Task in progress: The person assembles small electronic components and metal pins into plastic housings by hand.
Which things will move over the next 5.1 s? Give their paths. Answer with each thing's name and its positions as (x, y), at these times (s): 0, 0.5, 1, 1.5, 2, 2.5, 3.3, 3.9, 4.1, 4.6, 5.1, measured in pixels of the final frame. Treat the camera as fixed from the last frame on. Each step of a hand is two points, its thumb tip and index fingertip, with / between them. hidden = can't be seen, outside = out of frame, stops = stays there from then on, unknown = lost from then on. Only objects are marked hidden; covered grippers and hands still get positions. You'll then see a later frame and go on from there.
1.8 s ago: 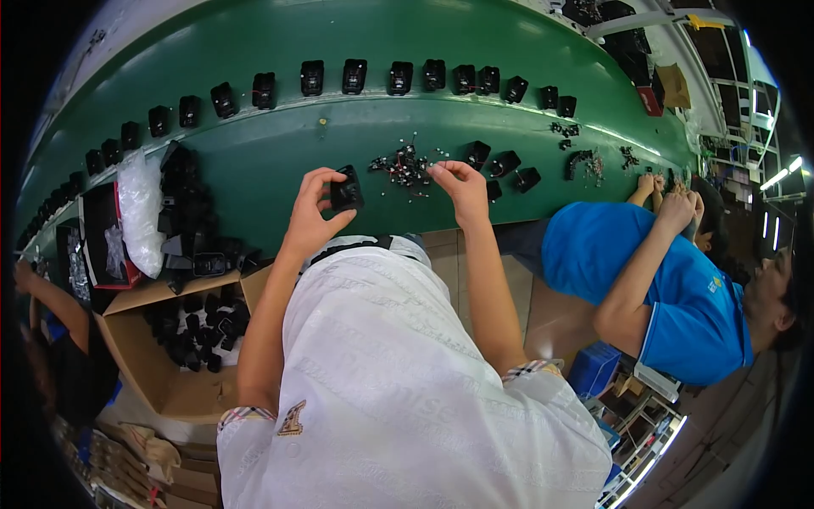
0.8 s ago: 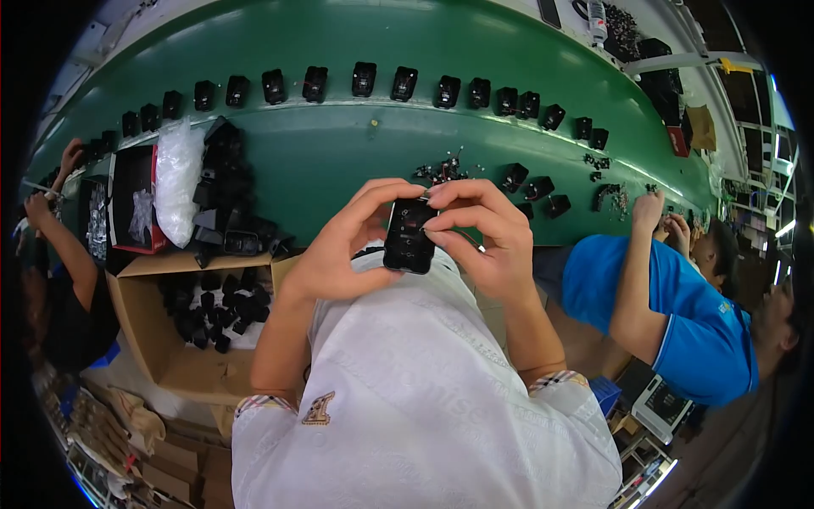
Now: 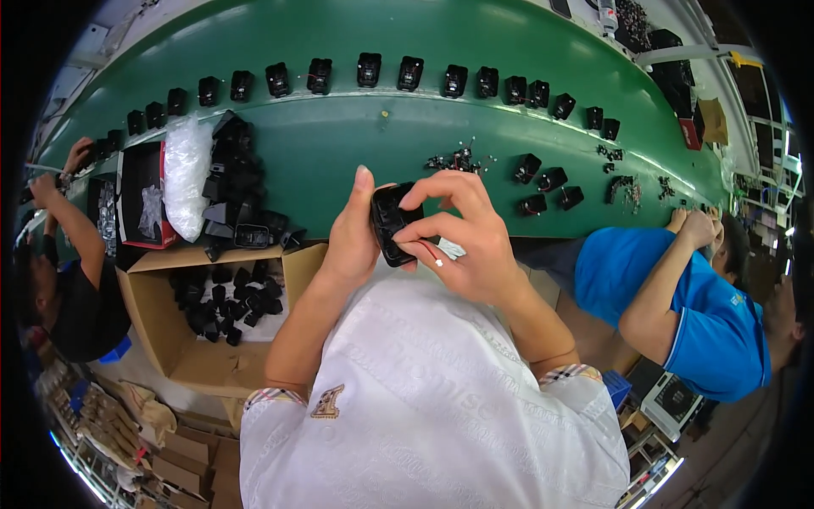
black plastic housing: (397, 224) (410, 215) (524, 180) (572, 157) stops
black plastic housing: (252, 235) (252, 235) (252, 235) (252, 235) (296, 226) (394, 213) (452, 225) (435, 261) (426, 257) (426, 257) (430, 244)
small wired electronic component: hidden hidden hidden hidden hidden (489, 187) (445, 246) (437, 274) (428, 275) (414, 268) (416, 253)
left hand: (353, 160)/(415, 200) (370, 170)/(419, 189) (333, 203)/(324, 198) (303, 254)/(290, 232) (290, 228)/(289, 217) (375, 213)/(385, 201) (416, 210)/(440, 201) (375, 257)/(423, 242) (400, 271)/(411, 237) (386, 243)/(416, 215) (389, 214)/(425, 217)
right hand: (410, 244)/(406, 234) (417, 260)/(414, 230) (525, 195)/(509, 176) (550, 166)/(560, 160) (551, 169)/(555, 162) (486, 189)/(495, 183) (453, 254)/(458, 244) (441, 288)/(447, 277) (437, 277)/(439, 265) (425, 270)/(423, 259) (429, 282)/(424, 252)

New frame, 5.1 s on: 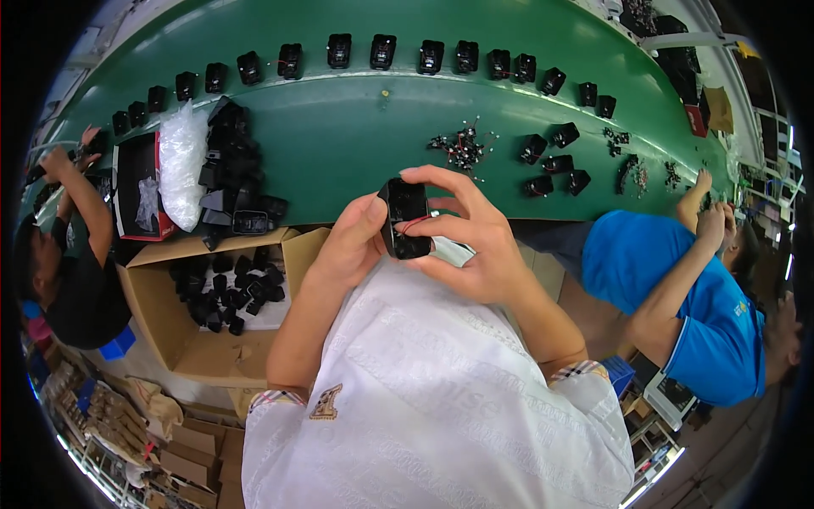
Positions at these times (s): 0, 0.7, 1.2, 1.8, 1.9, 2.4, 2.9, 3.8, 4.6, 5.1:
black plastic housing: (407, 218) (539, 121) (527, 114) stops
black plastic housing: (273, 207) (270, 208) (277, 206) (329, 179) (334, 183) (339, 187) (357, 185) (403, 219) (421, 233) (422, 214)
small wired electronic component: hidden hidden hidden (480, 154) (484, 156) (492, 154) (448, 174) (409, 224) (421, 226) (409, 221)
left hand: (373, 191)/(413, 194) (273, 213)/(252, 192) (280, 219)/(272, 191) (330, 188)/(331, 162) (336, 191)/(337, 164) (347, 199)/(342, 171) (363, 177)/(352, 170) (400, 154)/(392, 211) (422, 164)/(408, 213) (393, 149)/(423, 193)
right hand: (417, 260)/(410, 228) (516, 133)/(527, 123) (519, 134)/(528, 119) (478, 158)/(484, 153) (484, 161)/(490, 155) (497, 154)/(492, 150) (456, 177)/(453, 171) (421, 228)/(414, 221) (424, 232)/(426, 216) (425, 256)/(418, 222)

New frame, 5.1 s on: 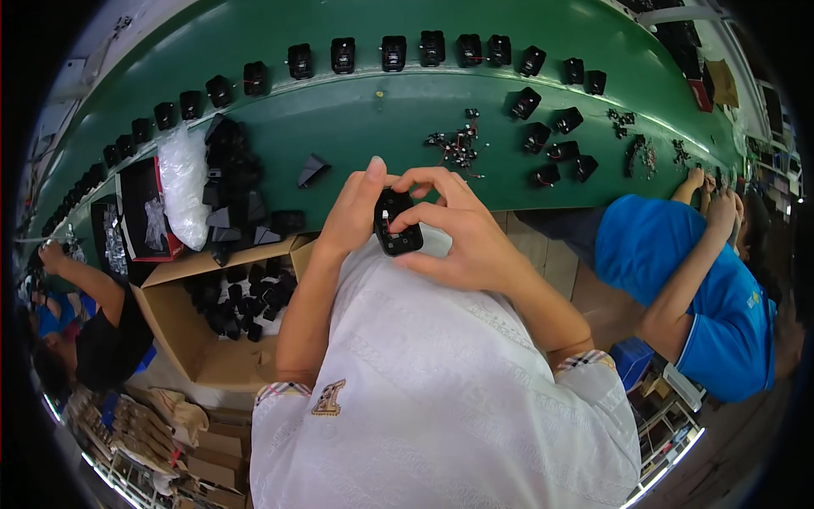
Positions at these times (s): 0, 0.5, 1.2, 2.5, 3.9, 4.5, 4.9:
black plastic housing: (398, 223) (417, 212) (517, 160) (512, 151) stops
black plastic housing: (313, 169) (313, 169) (312, 172) (366, 179) (399, 191) (386, 190) (393, 197)
small wired electronic component: (389, 229) (408, 217) hidden hidden hidden hidden hidden
small wired electronic component: hidden hidden hidden (476, 152) (408, 211) (416, 198) (417, 201)
left hand: (368, 157)/(409, 196) (406, 155)/(402, 172) (312, 175)/(299, 159) (368, 178)/(365, 156) (381, 197)/(398, 144) (391, 230)/(361, 177) (407, 234)/(385, 195)
right hand: (409, 262)/(398, 230) (415, 241)/(414, 218) (525, 171)/(511, 154) (476, 153)/(482, 152) (421, 214)/(420, 203) (429, 201)/(436, 194) (435, 207)/(445, 203)

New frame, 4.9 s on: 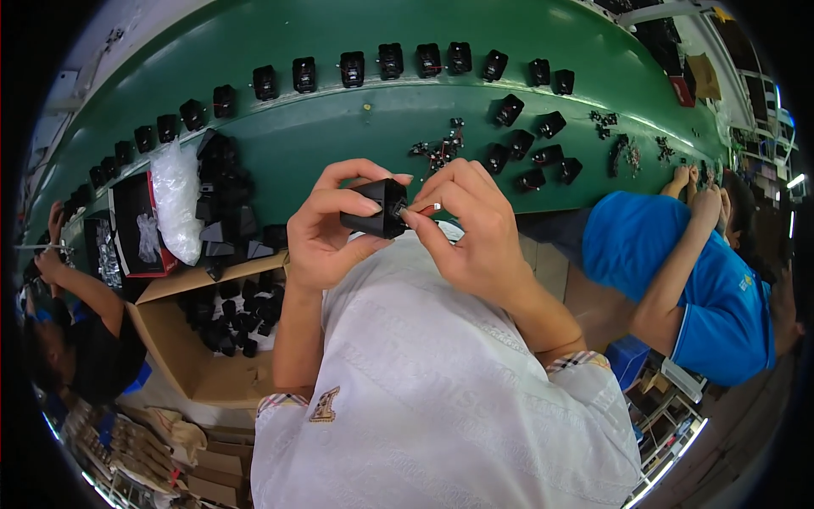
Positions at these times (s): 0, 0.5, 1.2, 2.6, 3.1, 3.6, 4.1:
black plastic housing: (375, 209) (372, 193) (382, 194) (380, 196) (385, 195) (414, 190) (493, 178)
small wired electronic component: (401, 211) (387, 214) (391, 207) (385, 211) (382, 204) hidden hidden
left hand: (392, 243)/(369, 206) (368, 221)/(361, 158) (350, 193)/(381, 153) (363, 207)/(375, 153) (363, 197)/(380, 154) (407, 197)/(405, 164) (474, 177)/(473, 154)
right hand: (418, 216)/(427, 212) (402, 221)/(412, 215) (398, 213)/(400, 204) (392, 216)/(404, 208) (401, 228)/(395, 197) (412, 225)/(417, 198) (481, 207)/(492, 185)

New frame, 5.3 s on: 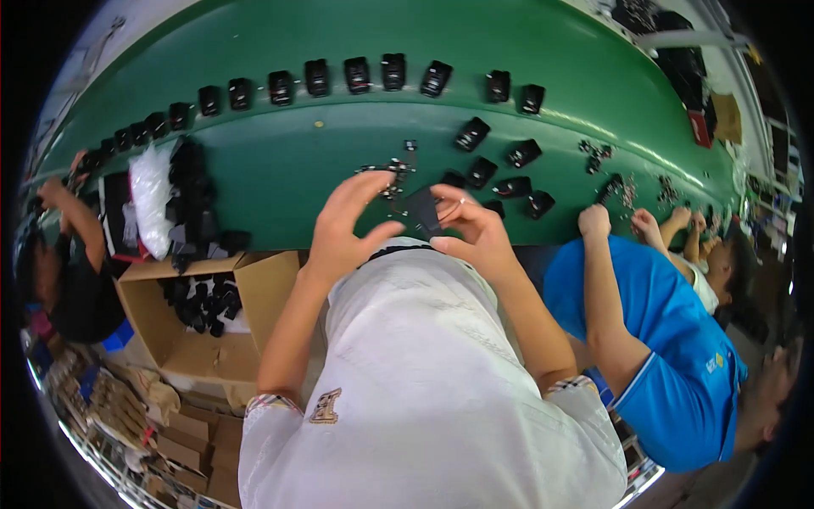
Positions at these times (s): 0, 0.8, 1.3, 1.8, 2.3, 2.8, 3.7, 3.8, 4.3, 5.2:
black plastic housing: (426, 211) (316, 154) stops
black plastic housing: (234, 239) (226, 244) (269, 223) (277, 208) (279, 230) (257, 256) (278, 245) (286, 219) (294, 155) (280, 166)
black plastic housing: hidden hidden (193, 235) (193, 235) (193, 235) (193, 235) (193, 235) (193, 235) (202, 226) (254, 219)
small wired electronic component: hidden hidden hidden (376, 164) (321, 215) (278, 265) (292, 247) hidden hidden hidden
left hand: (388, 222)/(384, 187) (248, 244)/(232, 223) (289, 218)/(277, 193) (296, 206)/(280, 183) (287, 196)/(302, 194) (254, 207)/(285, 213) (270, 192)/(298, 190) (261, 190)/(273, 179) (227, 226)/(213, 204) (262, 200)/(273, 178)
right hand: (442, 236)/(435, 214) (355, 165)/(353, 146) (366, 166)/(366, 155) (380, 159)/(381, 154) (326, 222)/(326, 210) (290, 266)/(286, 256) (301, 271)/(293, 244) (304, 240)/(301, 220) (311, 172)/(306, 159) (419, 129)/(421, 119)

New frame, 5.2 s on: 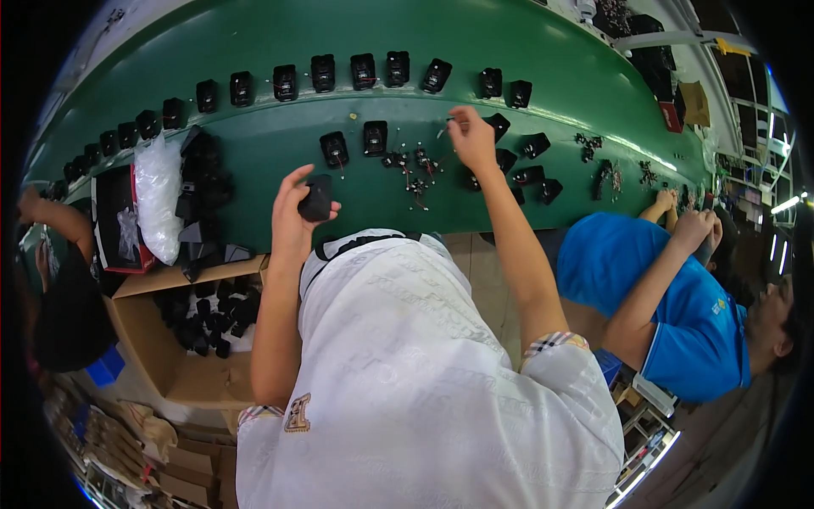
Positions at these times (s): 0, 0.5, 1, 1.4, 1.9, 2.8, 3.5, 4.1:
black plastic housing: (315, 199) (348, 202) (363, 215) (378, 211) (374, 211) (396, 240) (411, 210) (456, 201)
small wired electronic component: (449, 121) (410, 190) (385, 199) (375, 191) (374, 195) hidden hidden hidden
left hand: (304, 187)/(314, 167) (328, 175)/(365, 173) (342, 185)/(376, 183) (352, 196)/(371, 166) (349, 193)/(369, 165) (397, 241)/(379, 194) (397, 205)/(401, 177) (422, 182)/(431, 180)
right hand: (448, 126)/(449, 117) (416, 190)/(411, 172) (396, 205)/(392, 191) (384, 197)/(388, 187) (388, 199)/(386, 187) (423, 225)/(414, 208) (407, 222)/(412, 208) (433, 240)/(437, 214)

